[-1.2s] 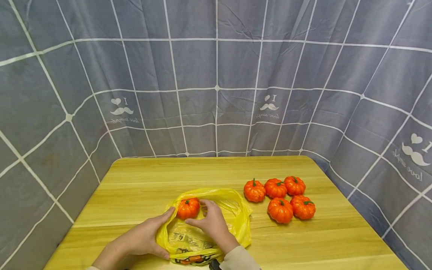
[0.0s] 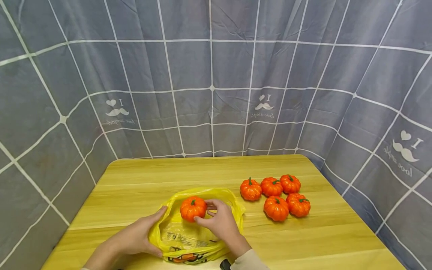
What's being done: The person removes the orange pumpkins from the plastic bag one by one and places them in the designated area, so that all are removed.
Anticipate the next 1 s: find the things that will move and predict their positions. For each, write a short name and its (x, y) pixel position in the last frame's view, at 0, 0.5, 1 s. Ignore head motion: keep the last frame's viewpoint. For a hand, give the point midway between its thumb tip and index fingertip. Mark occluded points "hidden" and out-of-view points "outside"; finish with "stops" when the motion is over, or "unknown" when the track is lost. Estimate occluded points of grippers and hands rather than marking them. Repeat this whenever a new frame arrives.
small orange pumpkin: (193, 208) (223, 201) (249, 205)
right hand: (196, 211) (226, 205) (252, 210)

